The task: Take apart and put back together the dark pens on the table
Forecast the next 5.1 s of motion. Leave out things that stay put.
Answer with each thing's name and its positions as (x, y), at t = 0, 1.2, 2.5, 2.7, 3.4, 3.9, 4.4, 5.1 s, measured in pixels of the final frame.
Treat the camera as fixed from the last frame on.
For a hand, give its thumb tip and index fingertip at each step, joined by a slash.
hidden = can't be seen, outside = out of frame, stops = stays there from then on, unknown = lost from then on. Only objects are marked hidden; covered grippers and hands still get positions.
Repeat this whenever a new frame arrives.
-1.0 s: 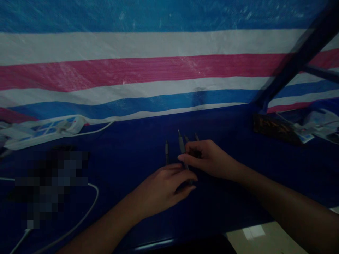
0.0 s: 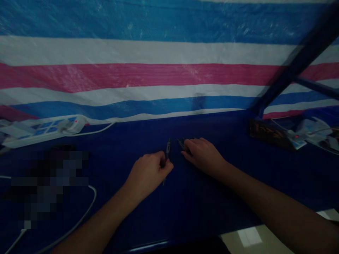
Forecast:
dark pen with grey grip: (185, 148) (189, 154) stops
dark pen with grey grip: (166, 160) (185, 169) (179, 157) (178, 154) (177, 153) (177, 153) (176, 147) (177, 153)
left hand: (169, 160)/(163, 168) (185, 174)/(180, 187) (174, 160)/(178, 160) (174, 158)/(178, 157) (174, 158)/(177, 156) (174, 157)/(176, 155) (172, 155)/(175, 152) (175, 157)/(176, 156)
right hand: (183, 151)/(186, 151) (182, 167)/(204, 174) (184, 151)/(183, 147) (183, 154)/(181, 143) (184, 152)/(182, 142) (184, 150)/(186, 150) (193, 134)/(192, 131) (186, 144)/(197, 156)

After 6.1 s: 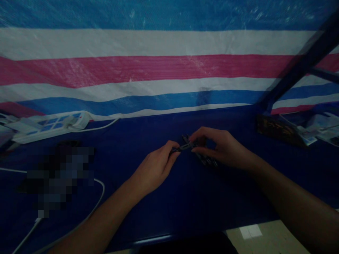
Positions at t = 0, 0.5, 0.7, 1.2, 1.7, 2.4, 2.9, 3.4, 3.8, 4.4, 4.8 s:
dark pen with grey grip: (181, 148) (183, 146) (183, 149) (186, 149) (196, 159) (194, 161) (194, 162) (194, 160) (191, 157) (189, 153) (178, 150)
left hand: (178, 153)/(180, 151) (177, 151)/(180, 151) (179, 153)/(180, 153) (183, 155)/(180, 154) (197, 192)/(198, 183) (201, 197)/(198, 184) (204, 193)/(196, 183) (201, 188)/(196, 184) (198, 183)/(194, 177) (195, 179)/(193, 172) (187, 165)/(184, 157)
right hand: (191, 150)/(190, 142) (191, 145)/(198, 149) (191, 147)/(195, 146) (191, 139)/(202, 155) (193, 134)/(203, 147) (187, 143)/(195, 149) (187, 142)/(194, 149) (188, 141)/(195, 148) (187, 143)/(192, 147) (189, 140)/(192, 140) (204, 142)/(206, 134)

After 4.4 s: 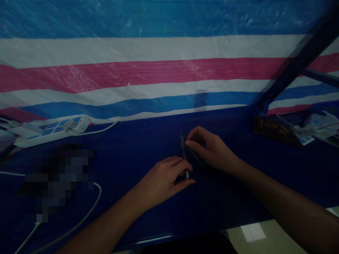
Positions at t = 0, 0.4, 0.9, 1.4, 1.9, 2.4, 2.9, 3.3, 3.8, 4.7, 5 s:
dark pen with grey grip: (192, 152) (192, 152) (178, 150) (168, 150) (165, 149) (164, 144) stops
dark pen with grey grip: (184, 155) (175, 152) (175, 150) (164, 150) (162, 149) (161, 144) stops
dark pen with grey grip: (196, 152) (196, 152) (180, 151) (172, 150) (168, 149) stops
dark pen with grey grip: (204, 153) (204, 153) (183, 151) (176, 148) (181, 142) (181, 147) (184, 140) (188, 149) (196, 154) (187, 166) (187, 152)
left hand: (192, 180)/(191, 173) (184, 166)/(182, 158) (183, 164)/(182, 161) (178, 162)/(176, 160) (171, 164)/(170, 154) (179, 158)/(172, 151) (173, 149)/(174, 149) (179, 155)/(179, 152) (187, 162)/(181, 164) (183, 157)/(170, 181) (181, 158)/(184, 157)
right hand: (186, 141)/(189, 141) (201, 143)/(204, 135) (186, 154)/(183, 155) (181, 156)/(178, 155) (177, 147)/(177, 131) (173, 151)/(178, 145) (181, 129)/(186, 145) (181, 132)/(199, 150) (191, 139)/(184, 133) (191, 150)/(191, 150) (189, 135)/(188, 141)

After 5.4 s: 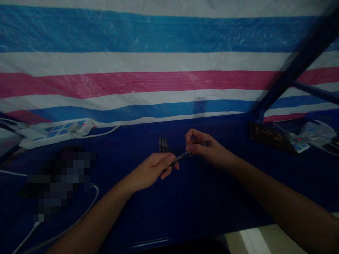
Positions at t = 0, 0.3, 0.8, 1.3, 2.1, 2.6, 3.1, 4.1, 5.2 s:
dark pen with grey grip: (186, 154) (180, 145) (178, 144) (179, 142) (179, 138) (179, 145) (179, 145) (180, 144) (186, 147)
left hand: (176, 154)/(179, 169) (171, 149)/(172, 158) (169, 148)/(171, 153) (167, 147)/(168, 154) (167, 147)/(169, 148) (172, 152)/(174, 156) (170, 150)/(171, 152) (169, 149)/(169, 157) (179, 168)/(185, 164)
right hand: (185, 150)/(188, 143) (187, 135)/(190, 138) (185, 145)/(187, 141) (187, 133)/(189, 137) (194, 126)/(198, 126) (186, 137)/(192, 139) (188, 133)/(196, 142) (190, 139)/(193, 139) (186, 133)/(192, 139)

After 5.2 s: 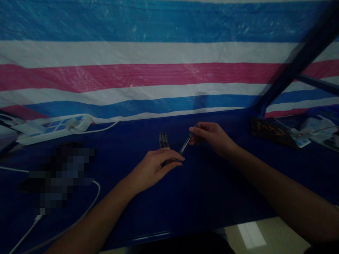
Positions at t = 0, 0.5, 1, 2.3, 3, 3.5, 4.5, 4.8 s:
dark pen with grey grip: (186, 143) (188, 149) (186, 150) (185, 148) (186, 149) (185, 149) (200, 142) (202, 143)
left hand: (179, 163)/(185, 159) (188, 177)/(195, 168) (187, 175)/(193, 171) (187, 172)/(192, 170) (188, 173)/(192, 170) (189, 173)/(193, 171) (176, 157)/(166, 158) (170, 154)/(163, 161)
right hand: (187, 128)/(193, 134) (185, 135)/(192, 139) (182, 139)/(188, 138) (182, 142)/(186, 136) (181, 142)/(185, 137) (180, 143)/(183, 138) (194, 137)/(193, 128) (190, 134)/(192, 132)

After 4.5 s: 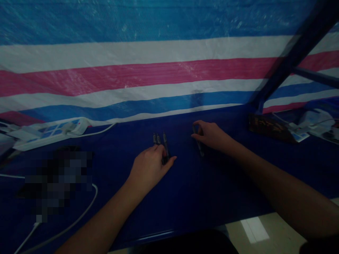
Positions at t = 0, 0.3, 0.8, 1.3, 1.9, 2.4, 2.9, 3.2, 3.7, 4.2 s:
dark pen with grey grip: (166, 148) (165, 150) (186, 146) (184, 149) (183, 150) (184, 150) (182, 152) (180, 145) (177, 141) (177, 141)
left hand: (174, 156)/(164, 158) (168, 154)/(161, 161) (176, 156)/(179, 157) (178, 154)/(177, 152) (182, 158)/(174, 157) (180, 155)/(177, 172) (178, 153)/(178, 178) (173, 150)/(176, 157) (170, 148)/(172, 153) (169, 146)/(172, 152)
right hand: (192, 135)/(190, 127) (188, 133)/(190, 131) (184, 126)/(197, 145) (178, 138)/(198, 153) (180, 140)/(202, 150) (181, 140)/(199, 150) (182, 153)/(191, 152) (183, 136)/(187, 140) (183, 142)/(183, 133) (183, 134)/(184, 130)

